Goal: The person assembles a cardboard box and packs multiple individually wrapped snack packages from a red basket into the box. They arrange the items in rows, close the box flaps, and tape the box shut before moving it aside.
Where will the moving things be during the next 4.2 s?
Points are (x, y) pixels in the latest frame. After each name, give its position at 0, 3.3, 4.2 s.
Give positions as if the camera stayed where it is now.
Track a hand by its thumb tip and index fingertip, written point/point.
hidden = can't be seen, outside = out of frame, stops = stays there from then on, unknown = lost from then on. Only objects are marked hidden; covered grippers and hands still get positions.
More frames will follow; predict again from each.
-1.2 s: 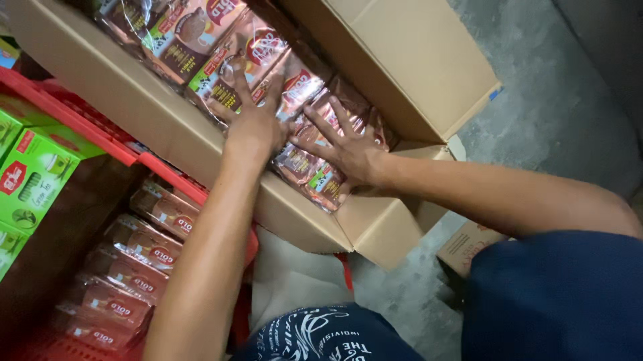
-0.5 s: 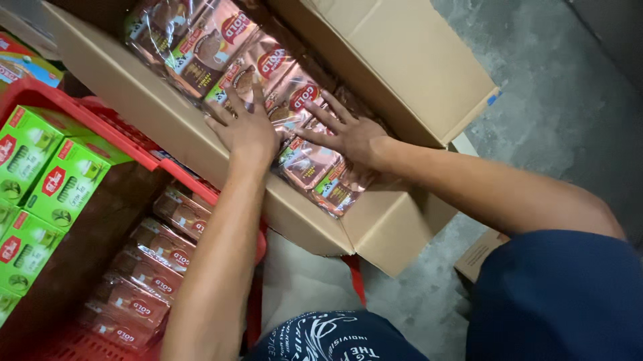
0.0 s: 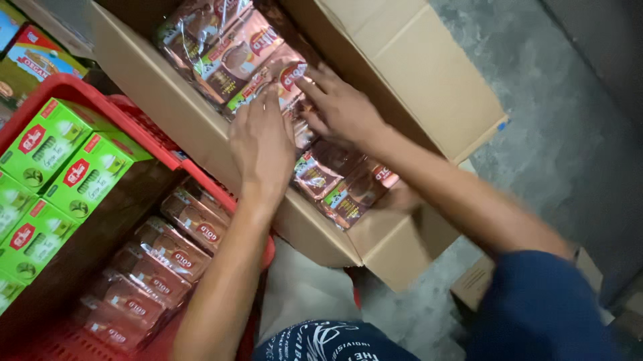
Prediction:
wrapped bundle of Gold biscuit packs: (119, 316) (146, 293) (142, 299)
left hand: (287, 125)/(276, 97) (96, 293)/(113, 313) (54, 331)/(96, 318)

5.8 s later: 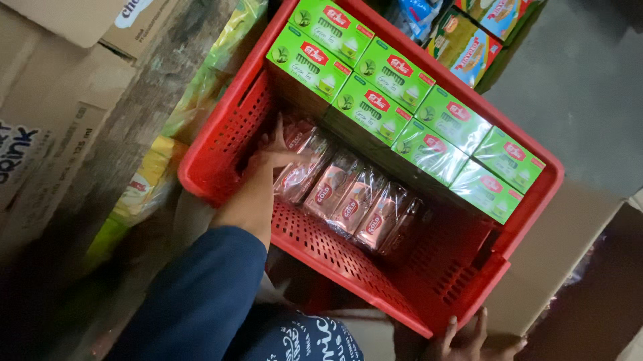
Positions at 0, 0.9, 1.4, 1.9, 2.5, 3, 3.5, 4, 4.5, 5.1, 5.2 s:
wrapped bundle of Gold biscuit packs: (296, 162) (310, 168) (386, 274) (445, 338) (559, 357) (595, 275) (595, 247) (616, 267) (599, 254) (611, 259) (608, 259)
left hand: (316, 161)/(276, 119) (305, 193)/(295, 104) (357, 292)/(424, 188) outside/(529, 322) (552, 287)/(544, 268) (503, 348)/(539, 292) (496, 342)/(542, 300) (506, 348)/(550, 312) (509, 351)/(551, 313) (491, 341)/(525, 308) (457, 318)/(491, 293)
right hand: (455, 320)/(483, 315) (442, 326)/(471, 317) outside/(493, 343) outside outside (605, 333)/(564, 322) (611, 286)/(561, 274) (606, 255)/outside (607, 246)/outside (611, 246)/outside (592, 253)/(627, 249)

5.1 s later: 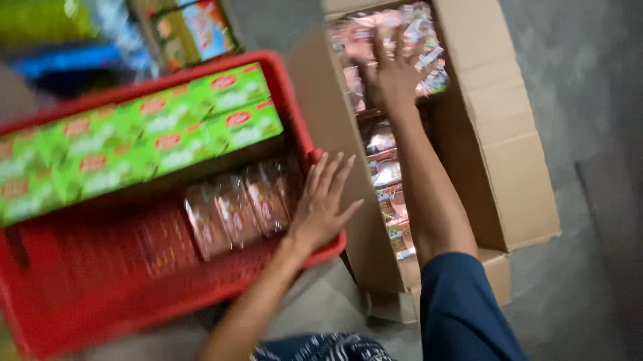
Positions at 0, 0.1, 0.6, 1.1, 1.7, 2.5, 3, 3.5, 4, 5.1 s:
wrapped bundle of Gold biscuit packs: (221, 216) (221, 216) (221, 216) (220, 219) (229, 220) (233, 220) (225, 221) (193, 228) (186, 248) (452, 207)
left hand: (361, 207)/(350, 164) (326, 219)/(320, 181) (180, 220)/(167, 217) (204, 216)/(193, 216) (212, 210)/(216, 205) (220, 218)/(213, 218) (212, 218)/(201, 224) (167, 230)/(166, 224) (149, 243)/(169, 221) (349, 200)/(360, 180)
right hand: (354, 62)/(374, 28) (351, 79)/(370, 48) (296, 228)/(303, 207) (289, 222)/(299, 207) (286, 223)/(299, 211) (286, 222)/(296, 210) (292, 223)/(295, 214) (300, 225)/(303, 214) (290, 237)/(295, 211) (493, 246)/(466, 219)

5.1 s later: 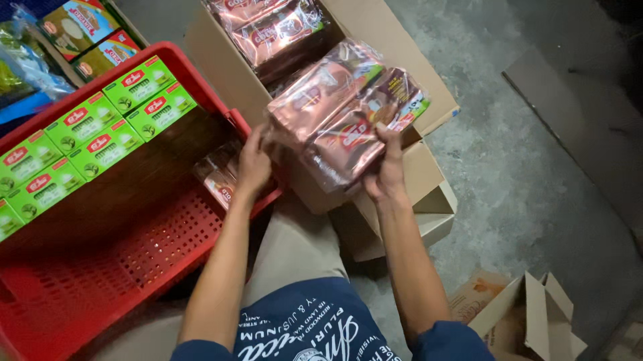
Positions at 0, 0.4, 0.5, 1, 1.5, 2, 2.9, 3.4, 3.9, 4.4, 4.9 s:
wrapped bundle of Gold biscuit packs: (347, 112) (343, 97) (334, 90) (317, 76) stops
wrapped bundle of Gold biscuit packs: (223, 175) (223, 175) (223, 175) (223, 175) (223, 175) (223, 175) (223, 175) (223, 175) (223, 175) (242, 183) (244, 184)
left hand: (269, 141)/(273, 122) (308, 169)/(288, 132) (312, 169)/(287, 132) (313, 167)/(289, 132) (310, 165)/(288, 131) (312, 166)/(290, 133) (312, 168)/(289, 131) (308, 167)/(288, 134) (226, 170)/(213, 162) (225, 188)/(212, 202) (229, 176)/(238, 185)
right hand: (381, 127)/(364, 120) (362, 99)/(376, 111) (349, 90)/(378, 112) (336, 83)/(344, 95) (313, 90)/(367, 69) (289, 90)/(326, 52) (317, 89)/(352, 92) (318, 103)/(364, 83) (250, 156)/(235, 128) (252, 160)/(240, 131) (239, 156)/(237, 129)

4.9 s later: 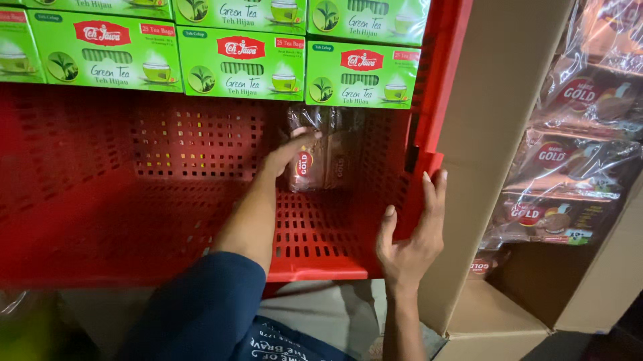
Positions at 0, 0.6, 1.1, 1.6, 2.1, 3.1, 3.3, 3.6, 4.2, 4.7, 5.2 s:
wrapped bundle of Gold biscuit packs: (323, 148) (324, 148) (318, 145) (276, 171) (325, 251) (548, 336) (567, 345) (560, 332) (543, 315) (538, 303) (526, 289)
left hand: (323, 141)/(317, 143) (314, 140)/(307, 139) (314, 143)/(291, 133) (251, 156)/(259, 143) (286, 221)/(314, 199) (519, 319)/(504, 262) (545, 335)/(534, 275) (542, 314)/(527, 244) (505, 309)/(525, 263) (492, 308)/(526, 278) (485, 296)/(514, 270)
right hand: (395, 210)/(427, 181) (392, 210)/(420, 181) (393, 209)/(411, 183) (400, 222)/(420, 198) (408, 314)/(450, 244) outside/(556, 357) outside/(563, 339) outside/(568, 335) (502, 336)/(545, 350) (513, 286)/(579, 300) (508, 275)/(564, 286)

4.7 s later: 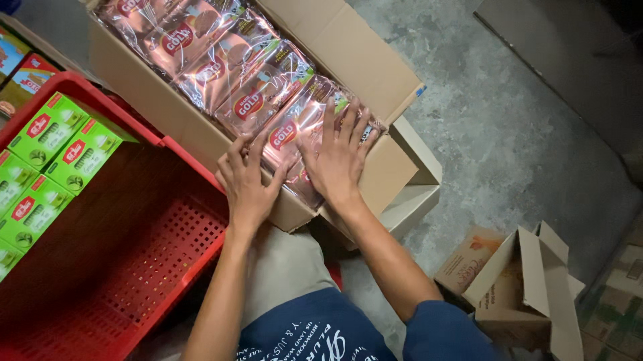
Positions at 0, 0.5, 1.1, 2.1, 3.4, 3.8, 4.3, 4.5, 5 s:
cardboard box with blue tape: (251, 85) (251, 85) (251, 85) (252, 87) (255, 91) (250, 100) (258, 88) (253, 103) (249, 122)
wrapped bundle of Gold biscuit packs: (316, 135) (310, 136) (317, 141) (293, 136) stops
left hand: (290, 170)/(267, 137) (285, 169)/(268, 140) (312, 214)/(270, 189) (270, 191)/(230, 166) (110, 38)/(120, 25) (121, 41)/outside (144, 2)/outside (135, 42)/outside (44, 36)/(43, 28)
right hand: (299, 144)/(333, 105) (295, 142)/(334, 107) (302, 143)/(334, 105) (397, 184)/(412, 184) (356, 151)/(392, 128) (357, 173)/(365, 140) (374, 134)/(385, 119) (367, 142)/(378, 127) (362, 147)/(372, 132)

